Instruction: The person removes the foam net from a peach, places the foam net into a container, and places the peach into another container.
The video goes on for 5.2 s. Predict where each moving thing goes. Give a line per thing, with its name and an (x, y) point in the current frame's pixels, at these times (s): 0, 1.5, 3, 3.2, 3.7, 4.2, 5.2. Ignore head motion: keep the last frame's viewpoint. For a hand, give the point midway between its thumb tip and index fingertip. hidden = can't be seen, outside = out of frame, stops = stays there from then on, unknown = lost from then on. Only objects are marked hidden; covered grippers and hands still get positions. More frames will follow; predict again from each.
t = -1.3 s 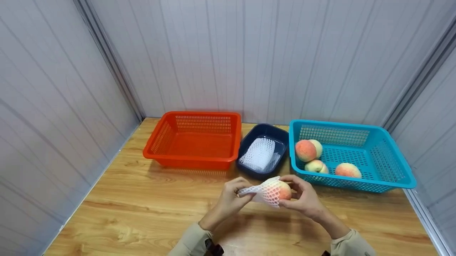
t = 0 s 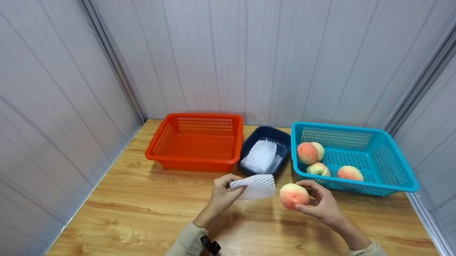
white foam net: (255, 186) (267, 141) (263, 156) stops
pink and yellow peach: (294, 196) (302, 196) (305, 199) (305, 199) (304, 199) (308, 193) (319, 163)
left hand: (242, 183) (256, 148) (270, 173) (270, 172) (270, 173) (269, 174) (267, 177)
right hand: (294, 193) (302, 192) (306, 195) (306, 194) (305, 195) (310, 190) (320, 161)

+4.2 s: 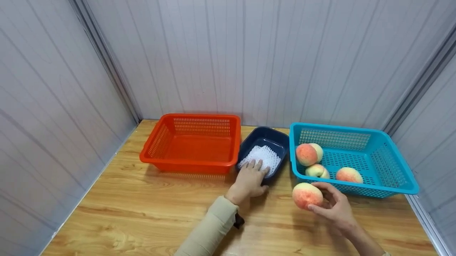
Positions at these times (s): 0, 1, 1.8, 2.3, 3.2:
pink and yellow peach: (307, 196) (319, 165) (309, 162) (308, 165) (307, 168)
left hand: (267, 176) (265, 180) (260, 201) stops
right hand: (309, 192) (319, 163) (306, 159) (306, 163) (308, 166)

